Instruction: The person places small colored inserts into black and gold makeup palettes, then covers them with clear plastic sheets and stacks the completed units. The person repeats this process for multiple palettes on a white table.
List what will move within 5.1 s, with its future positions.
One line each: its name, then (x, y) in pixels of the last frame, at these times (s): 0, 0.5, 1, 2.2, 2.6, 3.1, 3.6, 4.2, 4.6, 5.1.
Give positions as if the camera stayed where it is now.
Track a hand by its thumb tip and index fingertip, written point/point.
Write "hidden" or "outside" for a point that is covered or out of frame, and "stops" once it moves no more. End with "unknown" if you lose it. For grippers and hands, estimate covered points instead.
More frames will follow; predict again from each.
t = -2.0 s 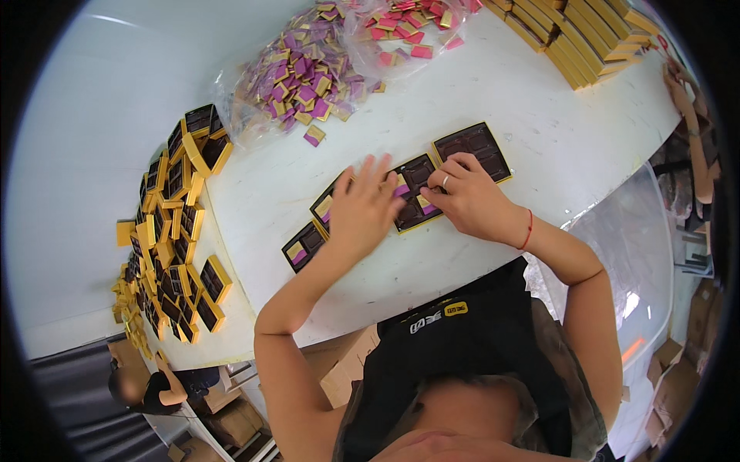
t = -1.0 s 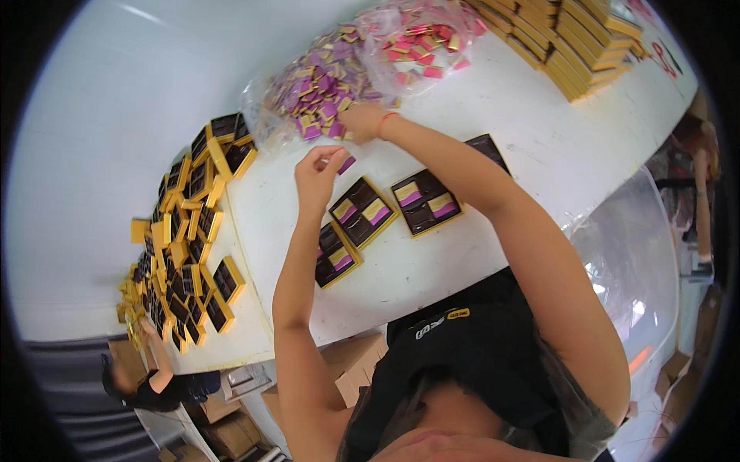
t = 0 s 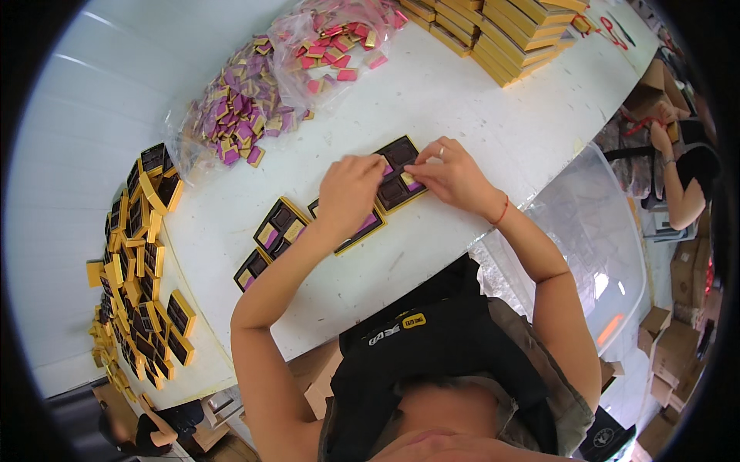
pink and gold insert: hidden hidden (349, 76) (265, 246) (261, 261) (270, 266) (261, 266) stops
clear plastic bag of pink inserts: (335, 49) (335, 49) (335, 49) (335, 49) (335, 49) (335, 49) (344, 35) (329, 28) (343, 48) (341, 54)
left hand: (383, 183)/(385, 163) (307, 83)/(308, 78) (340, 67)/(328, 49) (288, 297)/(249, 287) (288, 299)/(259, 286) (295, 300)/(270, 287) (271, 192)/(248, 164) (285, 17)/(286, 18) (308, 88)/(302, 55) (314, 97)/(302, 79)
right hand: (420, 184)/(408, 167) (353, 71)/(346, 63) (356, 83)/(360, 76) (267, 250)/(262, 245) (262, 260)/(253, 260) (288, 271)/(270, 263) (328, 58)/(330, 15) (360, 7)/(359, 5) (362, 85)/(355, 50) (348, 70)/(342, 57)

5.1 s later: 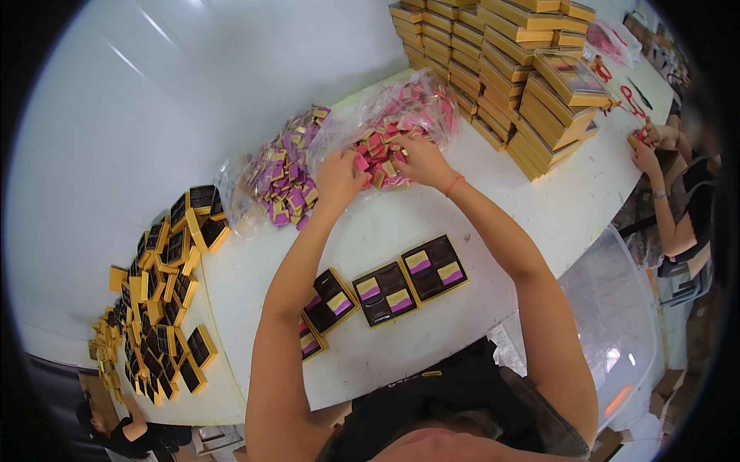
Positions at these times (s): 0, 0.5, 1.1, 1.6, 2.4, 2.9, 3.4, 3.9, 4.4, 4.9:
pink and gold insert: hidden (405, 199) (385, 280) (388, 285) stops
pink and gold insert: hidden hidden hidden hidden (367, 178) (319, 311) (325, 320) stops
pink and gold insert: hidden hidden hidden hidden (405, 160) (323, 281) (330, 293) stops
pink and gold insert: hidden hidden hidden hidden hidden hidden hidden hidden (382, 172) (430, 277)
pink and gold insert: hidden hidden hidden hidden hidden hidden hidden hidden (402, 137) (439, 246)
left hand: (363, 178)/(354, 159) (378, 183)/(370, 172) (371, 308)/(374, 300) (388, 332)/(381, 305) (367, 185)/(364, 176) (319, 311)/(321, 295) (332, 332)/(329, 314) (377, 172)/(378, 164) (392, 187)/(381, 168) (433, 292)/(433, 259)
right hand: (395, 157)/(391, 144) (414, 191)/(406, 182) (396, 272)/(393, 267) (401, 280)/(396, 277) (402, 164)/(397, 157) (333, 277)/(327, 268) (347, 294)/(339, 288) (404, 144)/(403, 143) (404, 149)/(402, 141) (447, 244)/(434, 235)

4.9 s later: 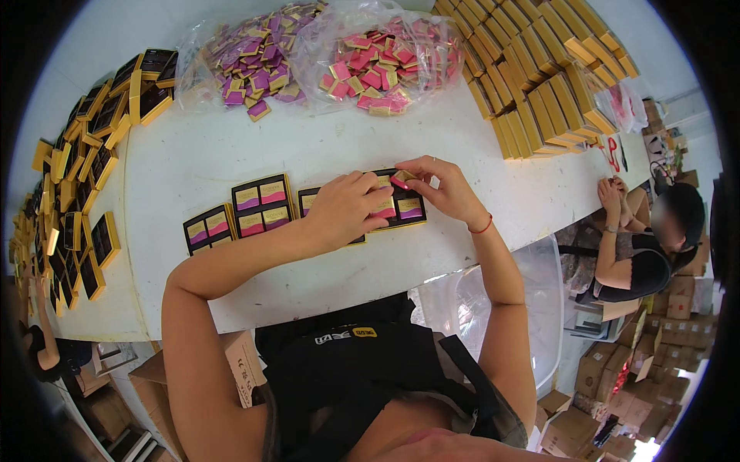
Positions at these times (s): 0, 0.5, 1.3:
left hand: (380, 225)/(394, 190) (373, 244)/(389, 214) (311, 271)/(316, 253)
right hand: (411, 181)/(402, 166) (416, 193)/(407, 182) (497, 376)/(502, 375)

